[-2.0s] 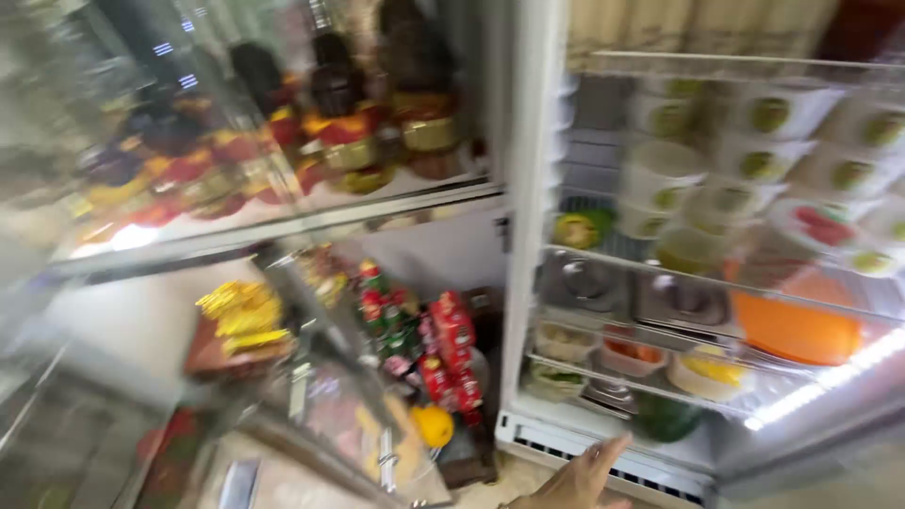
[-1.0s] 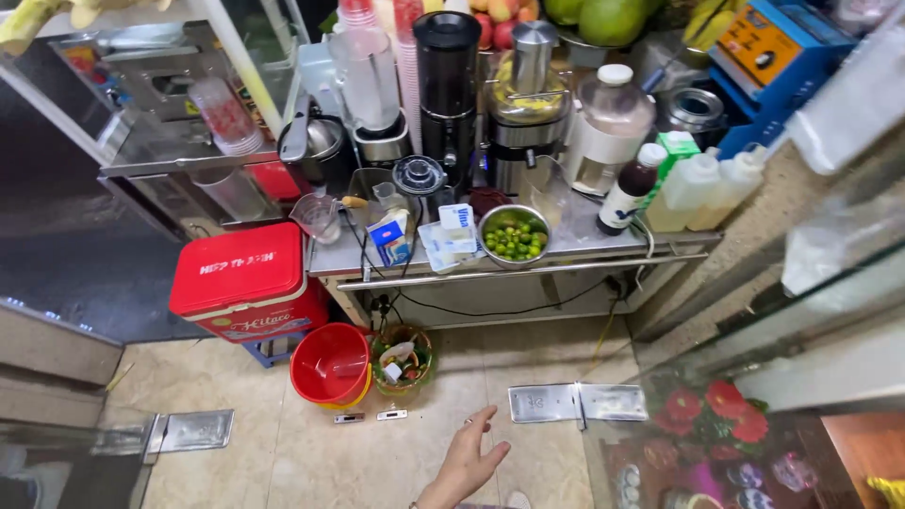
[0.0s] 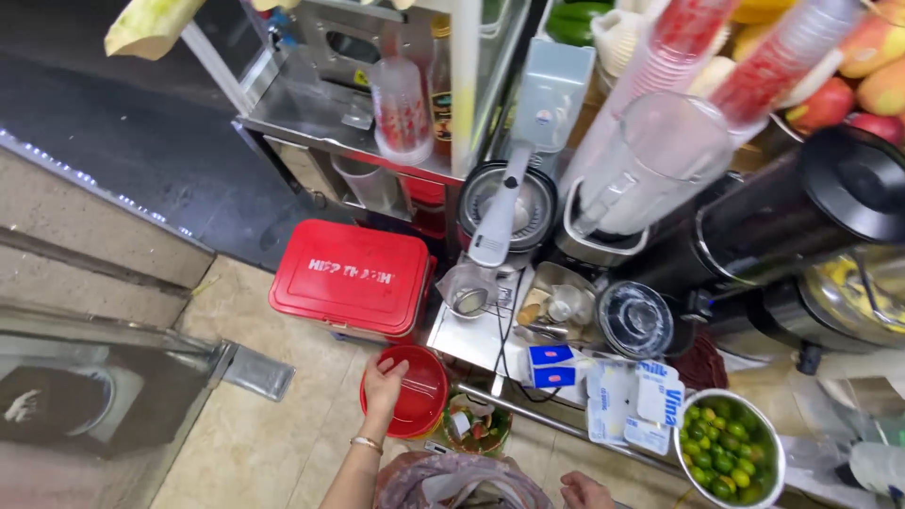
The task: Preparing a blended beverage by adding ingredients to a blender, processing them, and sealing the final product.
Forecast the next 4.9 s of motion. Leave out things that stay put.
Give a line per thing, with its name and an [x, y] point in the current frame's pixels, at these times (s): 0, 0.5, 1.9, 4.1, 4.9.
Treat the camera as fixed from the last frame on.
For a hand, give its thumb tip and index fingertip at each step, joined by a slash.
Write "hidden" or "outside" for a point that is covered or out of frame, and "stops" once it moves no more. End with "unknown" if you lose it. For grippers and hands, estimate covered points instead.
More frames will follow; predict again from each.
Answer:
red cooler lid: [349, 276] [349, 276] [362, 187] [373, 175] [373, 175]
clear plastic cup with red print: hidden hidden hidden [476, 188] [276, 323]
left hand: [405, 366]/[379, 354] [332, 333]/[295, 338] [381, 240]/[359, 199] [453, 207]/[432, 163] [261, 337]/[292, 315]

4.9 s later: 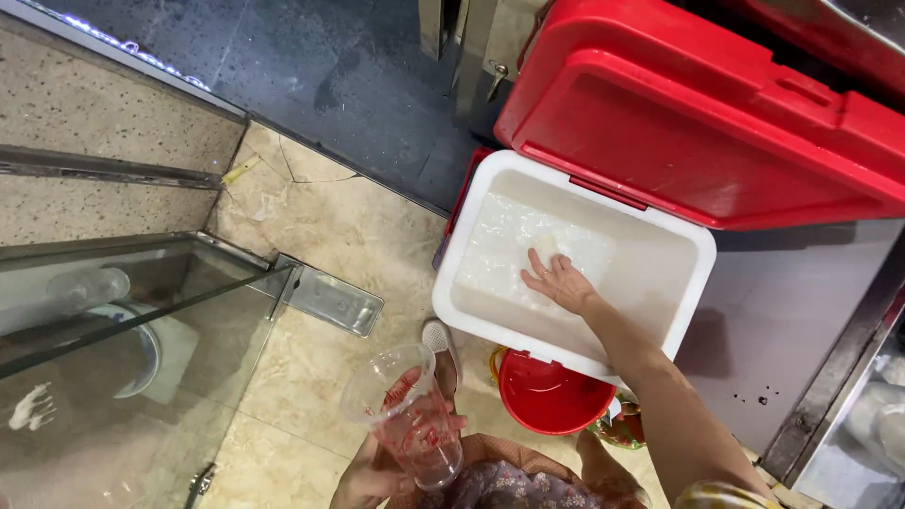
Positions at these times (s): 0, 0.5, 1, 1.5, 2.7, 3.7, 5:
clear plastic cup with red print: [407, 414] [397, 381] [412, 375] [422, 352] [477, 336] [413, 367] [461, 368]
white plastic ice scoop: hidden [611, 270] [538, 238] [547, 234] [597, 278] [500, 264] [605, 287]
left hand: [403, 487]/[420, 371] [419, 425]/[402, 344] [436, 412]/[397, 340] [441, 384]/[395, 315] [504, 367]/[453, 303] [432, 388]/[383, 335] [490, 388]/[433, 333]
right hand: [560, 278]/[525, 271] [597, 267]/[608, 255] [525, 233]/[533, 224] [538, 227]/[540, 213] [602, 286]/[610, 273] [490, 268]/[487, 261] [600, 284]/[607, 274]

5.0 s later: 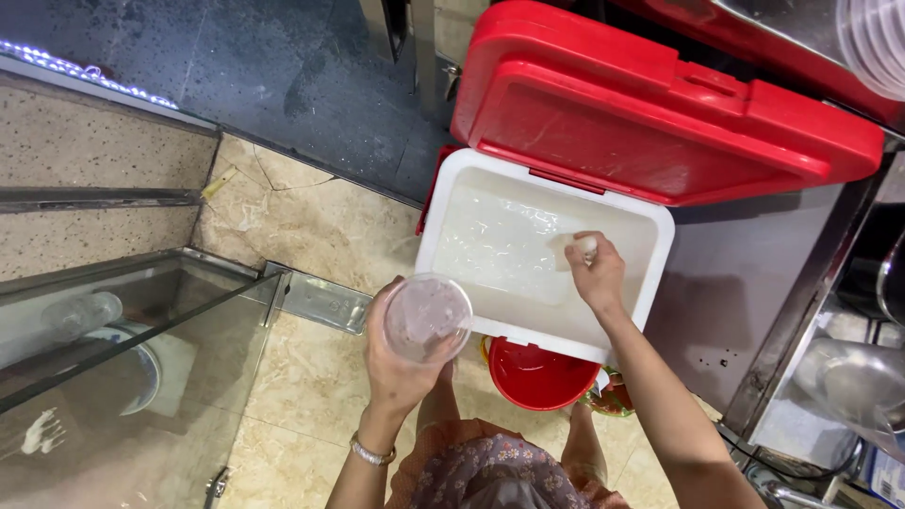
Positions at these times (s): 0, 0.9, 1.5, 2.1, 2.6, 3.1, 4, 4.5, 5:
red cooler lid: [658, 110] [658, 110] [658, 110] [658, 110] [658, 110] [658, 110] [658, 110] [658, 110] [529, 288]
clear plastic cup with red print: [427, 321] [365, 344] [431, 314] [527, 289] [428, 289] [342, 318] [481, 297] [500, 356] outside
white plastic ice scoop: [573, 250] [475, 243] [537, 263] [644, 310] [515, 270] [465, 235] [580, 326] hidden hidden
left hand: [457, 341]/[397, 287] [393, 357]/[336, 312] [455, 338]/[400, 282] [548, 325]/[506, 250] [472, 328]/[412, 256] [375, 337]/[317, 287] [507, 326]/[457, 256] [535, 389]/[477, 313] outside
right hand: [568, 247]/[575, 238] [466, 249]/[459, 242] [589, 244]/[570, 231] [670, 342]/[678, 303] [531, 263]/[533, 252] [451, 232]/[453, 234] [648, 355]/[638, 321] [708, 264]/[844, 213] [585, 464]/[609, 422]

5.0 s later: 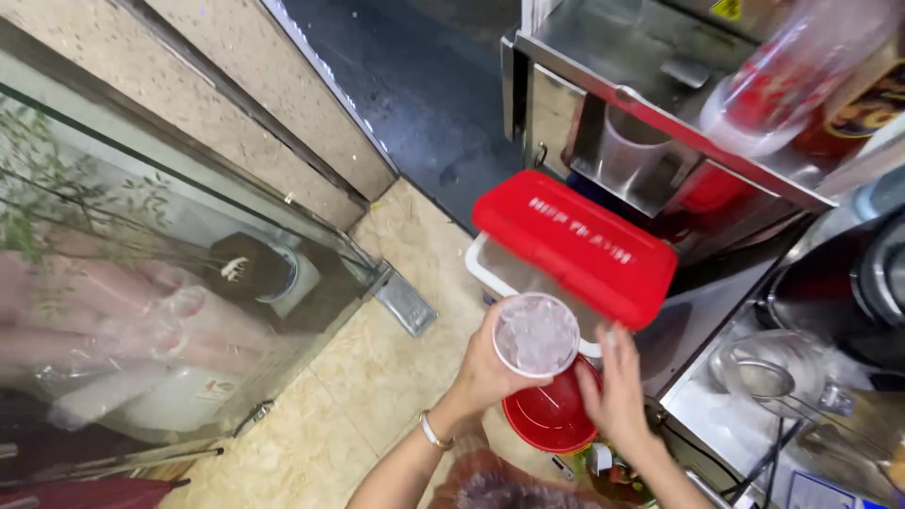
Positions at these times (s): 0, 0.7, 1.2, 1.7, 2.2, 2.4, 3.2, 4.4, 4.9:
red cooler lid: [573, 247] [607, 265] stops
clear plastic cup with red print: [534, 336] outside outside outside outside outside [758, 359] [770, 355] [770, 355]
long metal spoon: hidden hidden hidden hidden outside outside [902, 466] outside [795, 367]
blue and white milk carton: [834, 495] [834, 495] [834, 495] [834, 495] [834, 495] [834, 495] [834, 495] [839, 495] [752, 460]
left hand: [551, 378]/[521, 294] outside outside outside outside outside [761, 395]/[759, 322] outside/[822, 451] outside/[725, 425]
right hand: [581, 367]/[601, 327] outside outside outside outside unknown

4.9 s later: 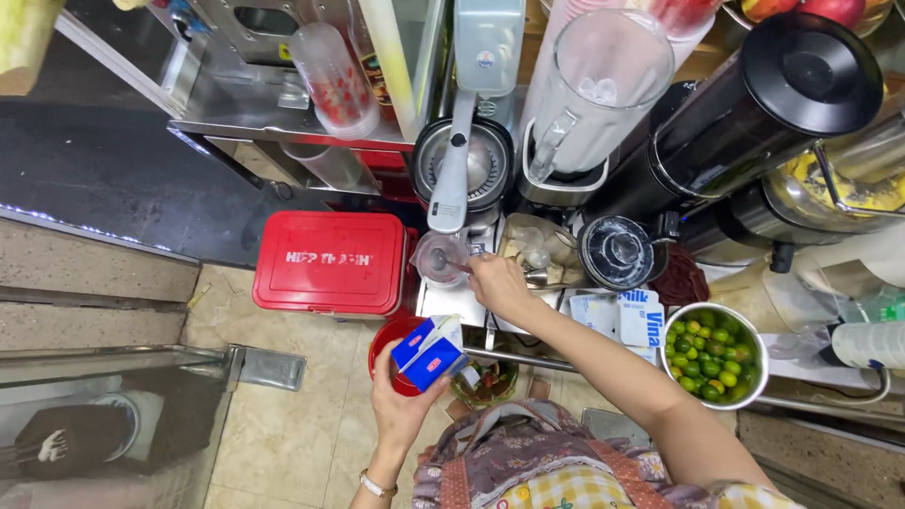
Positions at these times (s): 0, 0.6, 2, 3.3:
long metal spoon: [461, 266] [602, 216] [691, 116] [694, 122]
blue and white milk carton: [427, 353] [470, 216] [592, 56] [589, 53]
left hand: [451, 381]/[408, 341] [468, 260]/[428, 174] [574, 83]/[599, 4] [589, 88]/[590, 1]
right hand: [471, 281]/[473, 271] [691, 206]/[668, 201] [755, 138]/[737, 133] [743, 138]/[732, 133]

